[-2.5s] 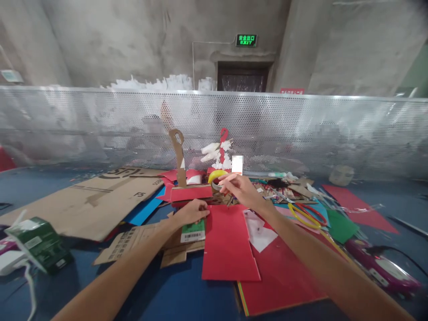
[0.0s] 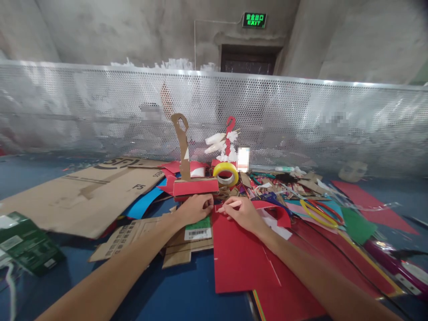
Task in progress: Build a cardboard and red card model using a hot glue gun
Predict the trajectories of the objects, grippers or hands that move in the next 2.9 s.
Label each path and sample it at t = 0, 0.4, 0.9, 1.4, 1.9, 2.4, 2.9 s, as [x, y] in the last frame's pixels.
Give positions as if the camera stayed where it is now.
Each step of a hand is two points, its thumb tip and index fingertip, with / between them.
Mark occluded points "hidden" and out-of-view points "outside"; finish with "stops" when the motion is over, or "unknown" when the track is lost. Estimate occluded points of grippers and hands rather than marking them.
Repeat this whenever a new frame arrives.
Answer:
red card sheet: [241, 247] [241, 247] [236, 240] [238, 237] stops
left hand: [209, 209]/[211, 209] [208, 209]/[210, 209] [210, 203]/[210, 204] [210, 197]/[210, 200] [211, 201]/[213, 202] [212, 203]/[210, 206] [212, 202]/[210, 205]

